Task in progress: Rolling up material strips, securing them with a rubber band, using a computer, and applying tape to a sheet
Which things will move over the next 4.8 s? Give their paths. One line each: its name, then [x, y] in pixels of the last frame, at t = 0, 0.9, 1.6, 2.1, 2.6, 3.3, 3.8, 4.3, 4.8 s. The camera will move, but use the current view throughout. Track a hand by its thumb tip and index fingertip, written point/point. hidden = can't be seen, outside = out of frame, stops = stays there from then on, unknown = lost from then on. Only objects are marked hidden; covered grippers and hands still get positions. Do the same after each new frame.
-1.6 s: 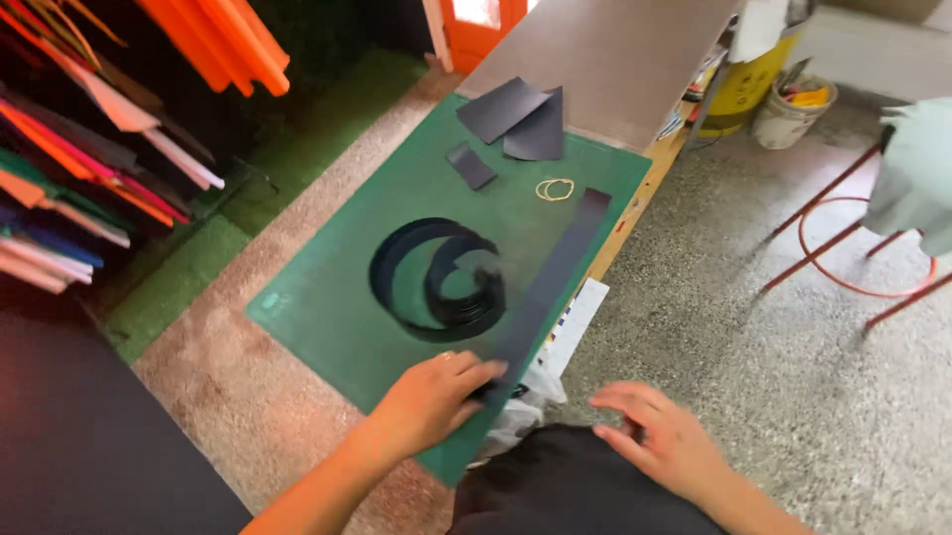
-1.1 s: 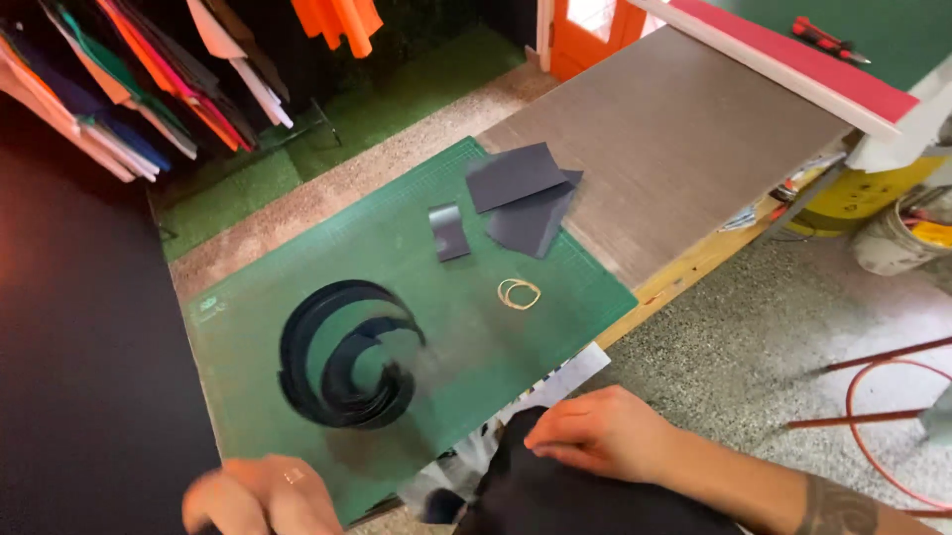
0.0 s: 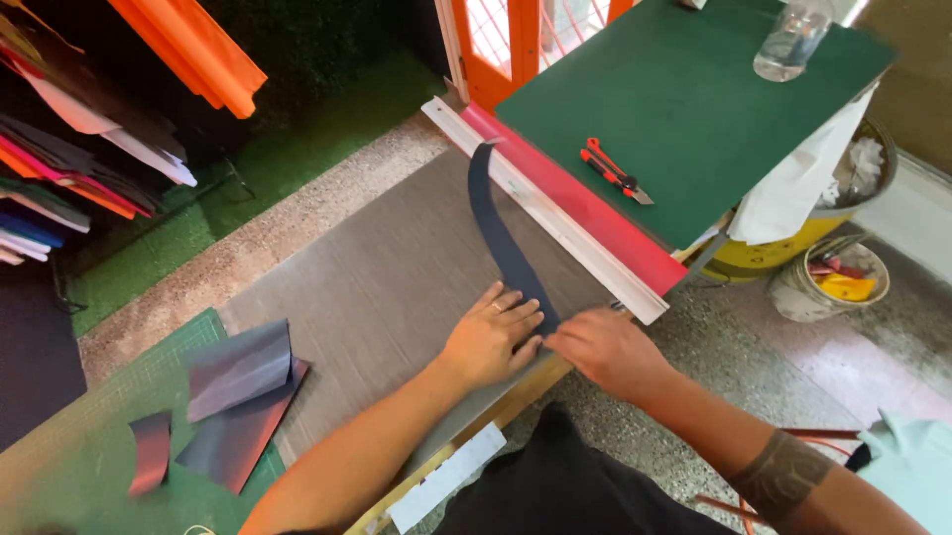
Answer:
long dark material strip: [498, 238] [462, 283] hidden hidden hidden hidden hidden hidden hidden
left hand: [536, 336]/[539, 316] [514, 250]/[476, 204] outside outside outside outside outside outside outside
right hand: [558, 347]/[549, 337] [588, 377]/[582, 325] outside outside outside outside outside outside outside

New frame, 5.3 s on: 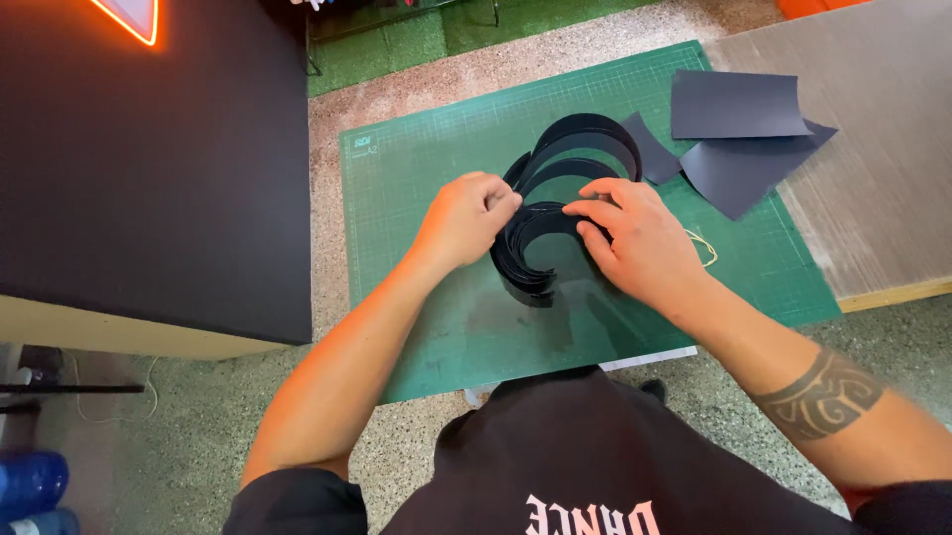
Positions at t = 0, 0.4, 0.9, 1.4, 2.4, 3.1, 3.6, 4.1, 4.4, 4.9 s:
small dark square piece: hidden [513, 204] [548, 210] [565, 209] hidden hidden [430, 359] [402, 368] [403, 370] [394, 371]
left hand: [511, 202]/[506, 213] [483, 163]/[484, 177] [513, 195]/[507, 183] [536, 248]/[545, 170] unknown
right hand: [584, 227]/[574, 214] [579, 206]/[560, 200] [580, 202]/[576, 198] [606, 182]/[594, 227] unknown

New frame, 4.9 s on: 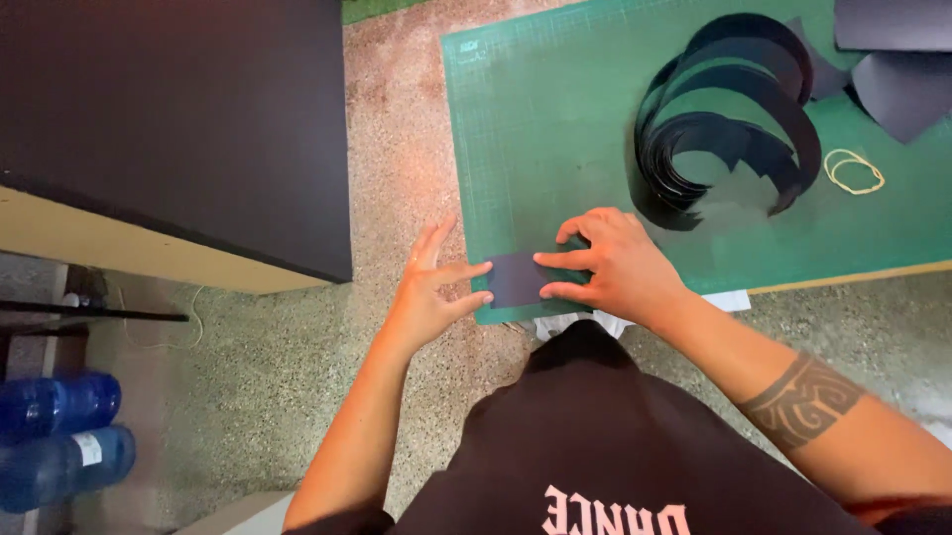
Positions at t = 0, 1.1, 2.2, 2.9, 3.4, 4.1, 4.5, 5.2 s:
small dark square piece: [515, 279] [644, 195] [651, 234] stops
medium-length dark strip: hidden hidden [674, 87] [621, 103] [539, 289] [548, 282] stops
left hand: [488, 299]/[487, 267] [649, 204]/[646, 185] [649, 103]/[655, 115] [567, 110]/[578, 97] [494, 332]/[499, 315] [483, 298]/[483, 281] stops
right hand: [542, 291]/[541, 262] [671, 221]/[678, 178] [705, 242]/[708, 228] [663, 267]/[683, 221] [596, 316]/[574, 290] [632, 319]/[608, 276] [645, 315]/[607, 271] [644, 319]/[605, 273]

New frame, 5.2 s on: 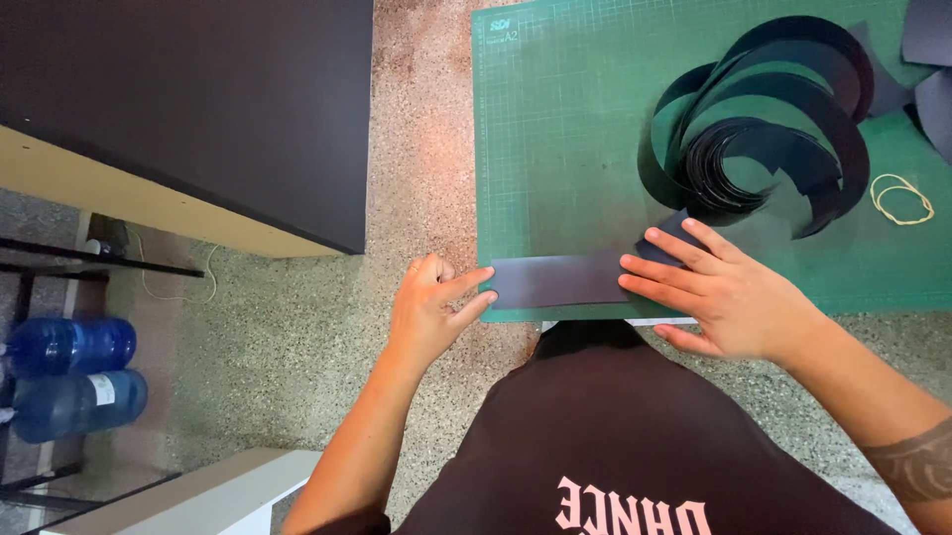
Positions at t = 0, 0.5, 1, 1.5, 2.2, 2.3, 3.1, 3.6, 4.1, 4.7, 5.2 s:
coiled bundle of black strips: [756, 131] [756, 131] [756, 131] [756, 131] [756, 131] [756, 131] [756, 131] [756, 131] [761, 137] [745, 191] [745, 187]
small dark square piece: [666, 238] [666, 238] [666, 238] [666, 238] [666, 238] [666, 238] [682, 242] [636, 223] hidden hidden hidden
medium-length dark strip: [558, 281] [559, 282] [559, 282] [566, 279] [692, 336] [715, 336] hidden hidden hidden outside outside
left hand: [491, 295]/[492, 274] [490, 297]/[492, 276] [490, 299]/[492, 277] [481, 305]/[477, 266] [605, 306]/[630, 315] [636, 308]/[657, 315] [690, 331]/[697, 267] [640, 214]/[649, 217] [691, 192]/[704, 196] [681, 265]/[691, 157] [670, 250]/[689, 153]
right hand: [656, 332]/[621, 281] [660, 324]/[627, 290] [663, 325]/[627, 293] [769, 282]/[763, 245] [750, 379]/[729, 317] [771, 369]/[747, 330] unknown

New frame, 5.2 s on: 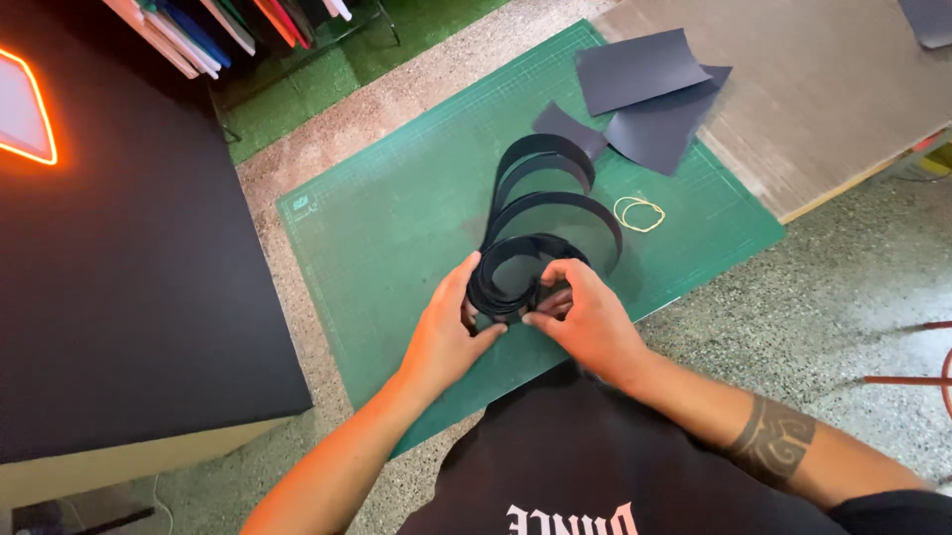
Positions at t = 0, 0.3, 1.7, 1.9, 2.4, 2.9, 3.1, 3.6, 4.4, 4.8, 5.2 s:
coiled bundle of black strips: [535, 253] [530, 259] [452, 302] [464, 309] [470, 305] [451, 298] [454, 311] [454, 304] [519, 317] [534, 339] [539, 347]
small dark rectangular offcut: [570, 129] [570, 129] [570, 129] [570, 129] [570, 129] [570, 129] [570, 129] [570, 129] [537, 361] hidden hidden
left hand: [500, 331]/[473, 254] [510, 330]/[481, 254] [484, 346]/[473, 294] [489, 353]/[481, 313] [489, 353]/[459, 299] [469, 345]/[438, 270] [465, 343]/[447, 288] [450, 338]/[439, 287] [529, 346]/[521, 280] [544, 373]/[537, 300] [550, 381]/[538, 307]
right hand: [527, 316]/[541, 276] [515, 326]/[517, 277] [482, 351]/[460, 310] [489, 372]/[469, 323] [470, 332]/[465, 289] [450, 320]/[449, 275] [459, 358]/[441, 302] [450, 323]/[440, 279] [539, 376]/[532, 357] [555, 361]/[546, 334] [568, 389]/[540, 317]

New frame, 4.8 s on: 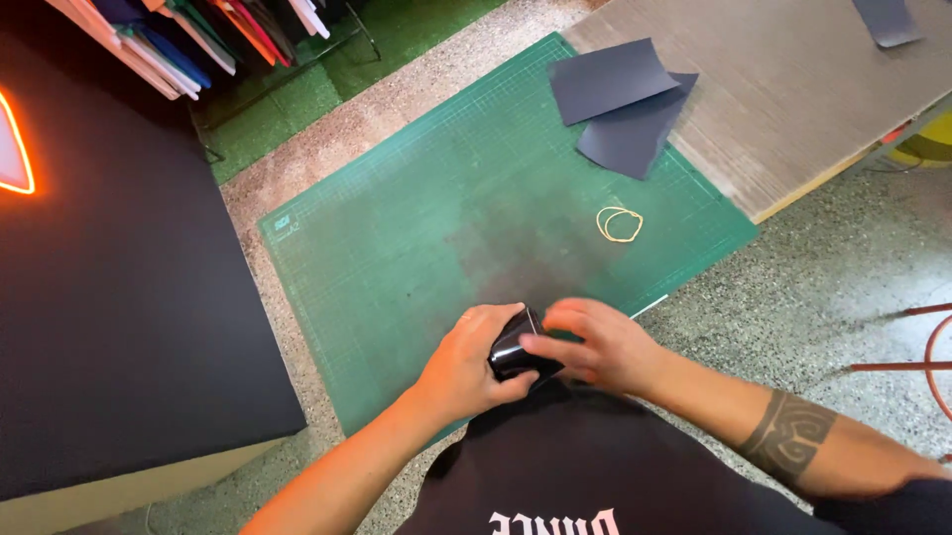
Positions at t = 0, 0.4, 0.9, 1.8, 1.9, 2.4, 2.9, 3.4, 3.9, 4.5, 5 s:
coiled bundle of black strips: [521, 346] [525, 354] [412, 278] [489, 357] [489, 361] [495, 375] [492, 318] [453, 298] [512, 341] [533, 333] [524, 327]
dark angular-cut sheet: [635, 134] [635, 134] [487, 256] [472, 307] [475, 310] [466, 309] hidden hidden hidden hidden hidden
dark rectangular sheet: [610, 80] [610, 80] [610, 80] [610, 80] [610, 80] [610, 80] [610, 80] [543, 114] [489, 298] [505, 292] [511, 313]
left hand: [532, 380]/[521, 308] [538, 388]/[522, 315] [436, 301]/[396, 244] [513, 390]/[488, 320] [515, 396]/[491, 326] [520, 398]/[497, 340] [492, 362]/[463, 300] [469, 336]/[433, 301] [515, 385]/[486, 328] [531, 383]/[513, 317] [536, 362]/[508, 293]
right hand: [543, 367]/[532, 341] [555, 395]/[524, 325] [487, 400]/[474, 324] [544, 384]/[538, 378] [546, 389]/[540, 384] [519, 392]/[492, 366] [490, 350]/[481, 314] [482, 235]/[496, 166] [543, 383]/[533, 382] [559, 378]/[554, 375] [526, 349]/[502, 308]

